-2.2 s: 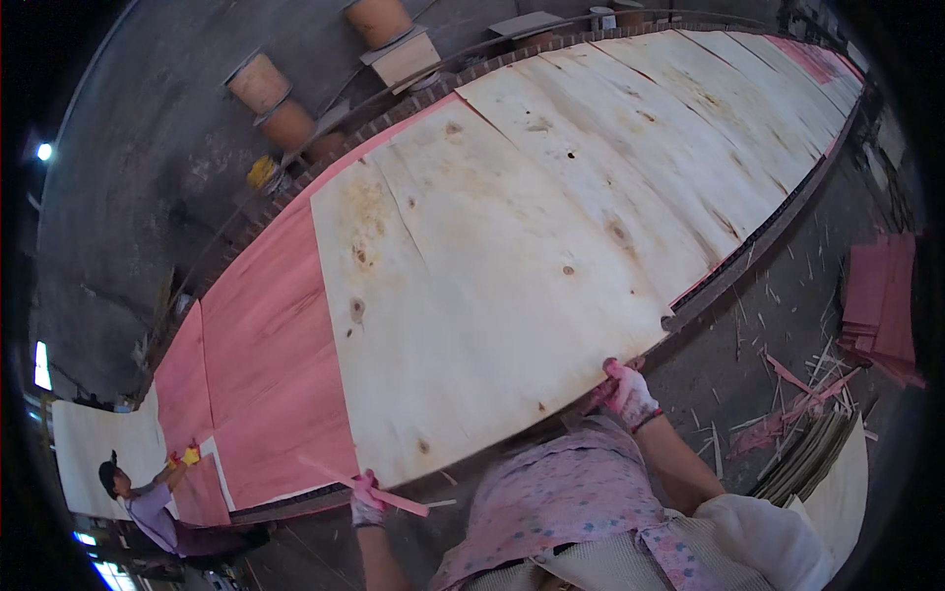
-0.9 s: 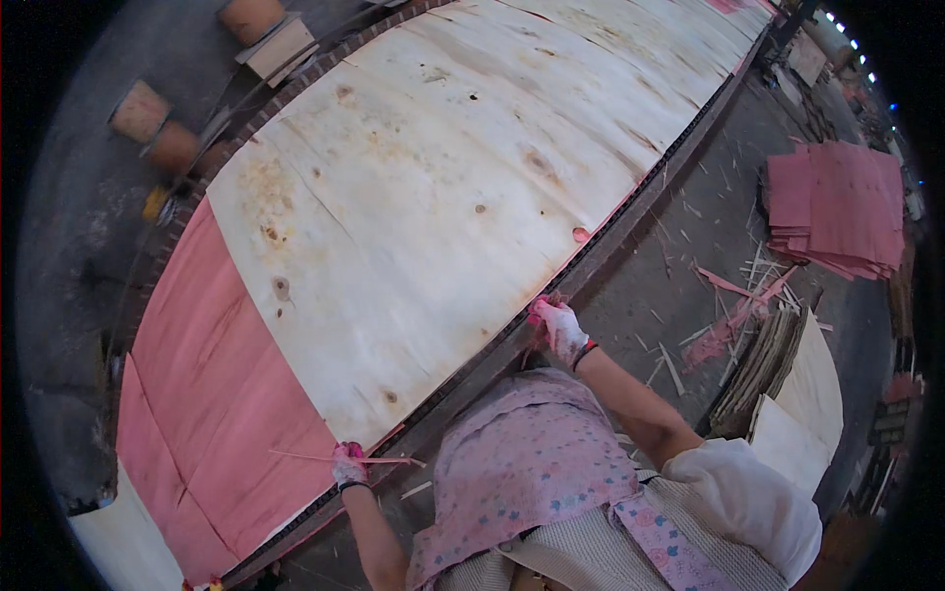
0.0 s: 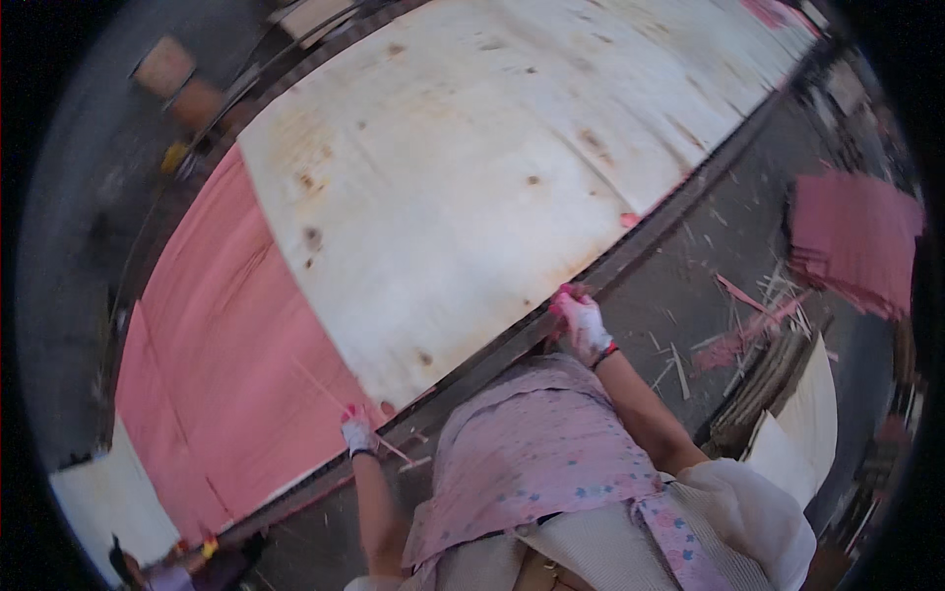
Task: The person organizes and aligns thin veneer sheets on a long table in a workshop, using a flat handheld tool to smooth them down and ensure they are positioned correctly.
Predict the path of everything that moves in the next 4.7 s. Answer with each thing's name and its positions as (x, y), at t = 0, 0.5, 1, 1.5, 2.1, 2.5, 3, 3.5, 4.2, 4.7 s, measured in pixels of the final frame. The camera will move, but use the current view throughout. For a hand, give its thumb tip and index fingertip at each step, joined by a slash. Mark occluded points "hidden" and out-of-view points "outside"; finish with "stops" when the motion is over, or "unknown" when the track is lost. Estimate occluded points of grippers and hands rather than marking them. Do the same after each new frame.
thin pink veneer strip: (351, 414) (407, 368) (427, 366) (412, 376) (537, 278) (539, 253) (534, 252) (514, 344) (396, 421) (376, 465)
flat dark hand tool: (561, 318) (494, 293) (471, 292) (450, 330) (592, 319) (661, 267) (642, 247) (578, 288) (425, 368) (418, 419)
left hand: (365, 405)/(360, 403) (430, 389)/(445, 389) (427, 390)/(413, 371) (420, 373)/(424, 368) (528, 274)/(535, 281) (578, 244)/(585, 225) (592, 233)/(594, 220) (550, 328)/(547, 292) (400, 430)/(403, 411) (410, 423)/(410, 421)
right hand: (559, 295)/(560, 291) (478, 295)/(471, 269) (453, 315)/(450, 308) (439, 344)/(449, 337) (581, 284)/(570, 291) (646, 245)/(648, 250) (635, 235)/(635, 246) (568, 303)/(562, 303) (417, 388)/(420, 385) (404, 438)/(405, 425)

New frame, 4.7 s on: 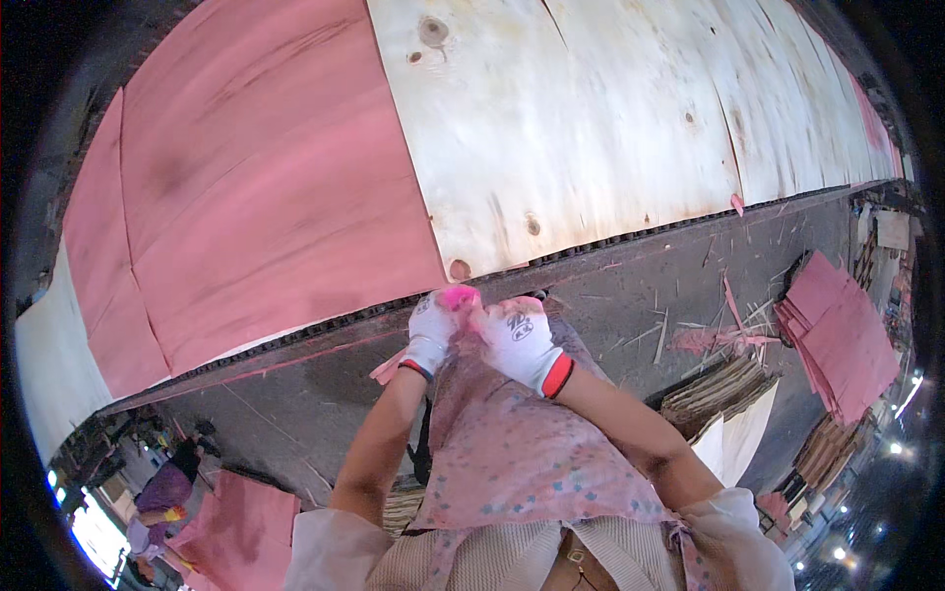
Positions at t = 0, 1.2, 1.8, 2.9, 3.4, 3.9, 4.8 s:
thin pink veneer strip: (413, 349) (382, 277) (415, 241) (787, 296) (829, 295) (849, 273) (861, 226)
flat dark hand tool: (509, 306) (486, 282) (585, 294) (773, 333) (822, 326) (835, 306) (857, 280)
left hand: (467, 301)/(462, 297) (433, 250)/(445, 229) (442, 247)/(433, 238) (808, 258)/(809, 255) (844, 273)/(840, 274) (856, 274)/(853, 281) (865, 228)/(862, 230)
right hand: (481, 326)/(486, 309) (460, 276)/(464, 283) (589, 261)/(583, 265) (776, 331)/(770, 320) (822, 317)/(821, 313) (840, 301)/(837, 295) (859, 277)/(855, 276)

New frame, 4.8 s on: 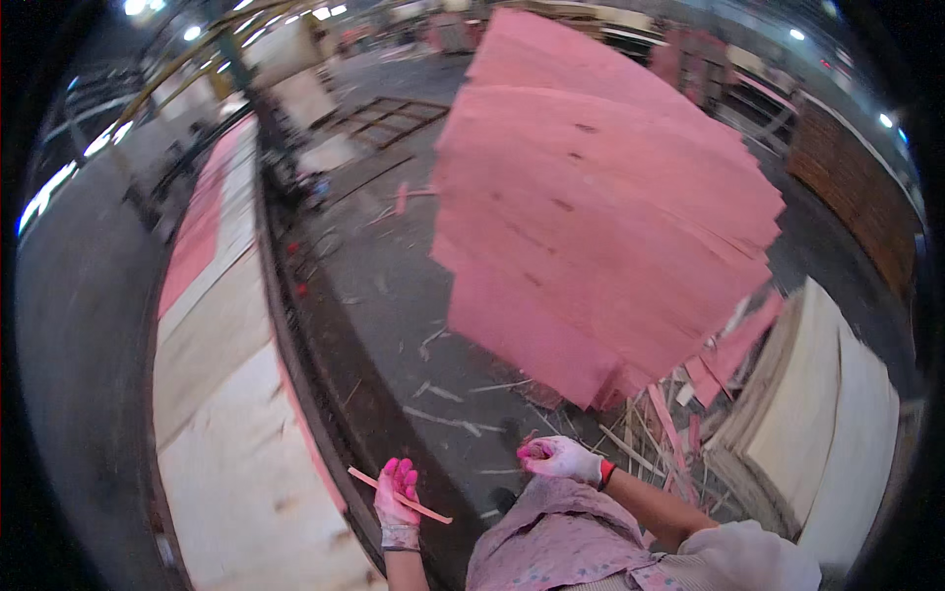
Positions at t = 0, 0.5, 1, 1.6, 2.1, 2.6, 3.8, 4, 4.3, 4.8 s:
thin pink veneer strip: (399, 496) (382, 418) (374, 386) (390, 366) (381, 376) (444, 293) (498, 297) (513, 293) (522, 272) hidden
flat dark hand tool: (534, 449) (586, 225) (634, 174) (616, 188) (607, 216) (582, 257) (622, 135) (618, 140) (624, 172) (600, 184)
narrow pink veneer sheet: (569, 273) (569, 273) (569, 273) (569, 273) (568, 263) (534, 268) (505, 287) (511, 287) (509, 272) (480, 253)
wide pink veneer sheet: (598, 170) (598, 170) (598, 170) (598, 170) (598, 170) (598, 170) (583, 156) (575, 168) (567, 197) (496, 185)
left hand: (384, 472)/(394, 462) (368, 389)/(380, 389) (368, 361)/(379, 364) (385, 339)/(394, 345) (371, 348)/(381, 352) (444, 266)/(450, 272) (506, 269)/(507, 274) (509, 268)/(510, 272) (526, 254)/(526, 260) (489, 235)/(486, 230)
right hand: (530, 464)/(529, 457) (575, 233)/(584, 229) (623, 172)/(623, 178) (606, 203)/(620, 200) (604, 227)/(609, 225) (579, 263)/(581, 261) (624, 151)/(630, 134) (611, 156)/(610, 146) (620, 187)/(623, 179) (587, 203)/(592, 182)

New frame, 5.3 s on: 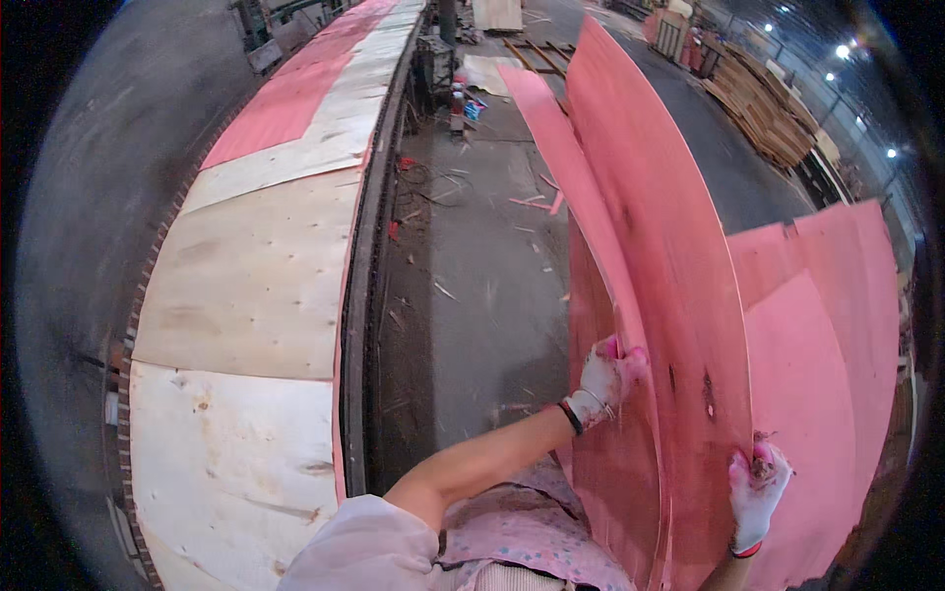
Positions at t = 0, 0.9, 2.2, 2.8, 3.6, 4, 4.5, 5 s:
thin pink veneer strip: hidden (142, 180) hidden (250, 294) (258, 307) (221, 344) (220, 339) (221, 332)
flat dark hand tool: (762, 464) (315, 54) (308, 186) (283, 200) (237, 185) (245, 223) stops
narrow pink veneer sheet: (608, 318) (317, 162) (308, 230) (291, 202) stops
wide pink veneer sheet: (679, 310) (218, 93) (217, 222) (213, 224) (193, 224) (196, 240) (196, 242) (189, 254)
left hand: (638, 351)/(637, 344) (159, 141)/(158, 137) (332, 348)/(330, 340) (228, 305)/(237, 296) (239, 325)/(248, 320) (203, 344)/(209, 347) (206, 334)/(213, 337) (200, 332)/(207, 336)
right hand: (735, 463)/(764, 446) (306, 77)/(288, 56) (298, 190)/(300, 196) (271, 189)/(275, 194) (231, 176)/(233, 175) (238, 215)/(239, 213) (239, 210)/(241, 209) (234, 205)/(234, 208)

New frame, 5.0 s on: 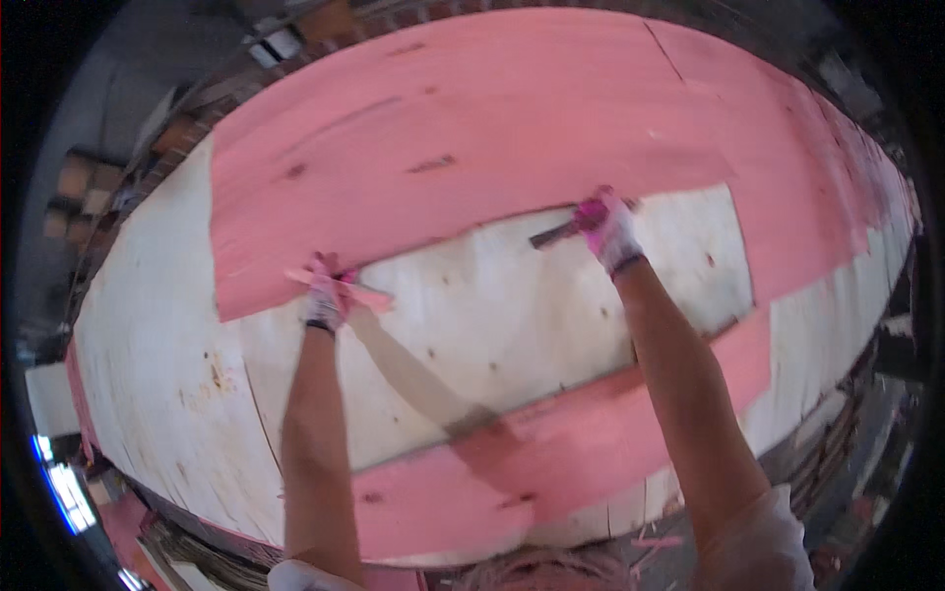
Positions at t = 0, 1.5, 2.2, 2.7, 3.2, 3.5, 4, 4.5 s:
thin pink veneer strip: (340, 288) (298, 526) (354, 422) (352, 423) (471, 523) (501, 553) outside outside
flat dark hand tool: (579, 225) (599, 429) (611, 368) (622, 375) (562, 467) (529, 538) (546, 580) outside
narrow pink veneer sheet: (561, 458) (483, 420) (480, 315) (470, 312) (488, 290) stops
left hand: (315, 254)/(326, 252) (254, 514)/(259, 498) (343, 391)/(346, 391) (344, 388)/(356, 391) (491, 511)/(497, 501) (511, 553)/(514, 534) outside/(521, 569) outside
right hand: (600, 186)/(593, 186) (624, 398)/(624, 393) (627, 338)/(629, 332) (632, 331)/(629, 332) (550, 491)/(548, 464) (512, 561)/(523, 537) outside/(528, 583) outside

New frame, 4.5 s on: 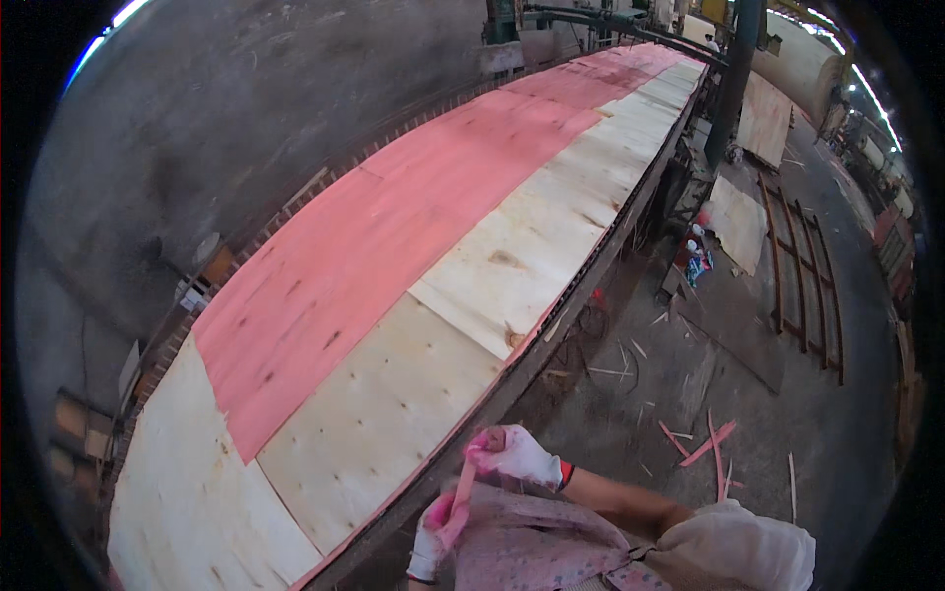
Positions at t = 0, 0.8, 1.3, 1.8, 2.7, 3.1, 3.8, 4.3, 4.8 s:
thin pink veneer strip: (465, 485) (330, 531) (222, 412) (242, 405) hidden hidden hidden hidden hidden
flat dark hand tool: (490, 440) (361, 518) (242, 418) (246, 381) (366, 506) (374, 582) outside outside outside
left hand: (465, 508)/(462, 495) (332, 557)/(344, 542) (262, 528)/(267, 527) (260, 526)/(264, 525) outside outside unknown
right hand: (472, 457)/(470, 452) (339, 505)/(334, 507) (237, 425)/(228, 407) (233, 381)/(235, 378) (353, 512)/(348, 508) outside outside outside unknown

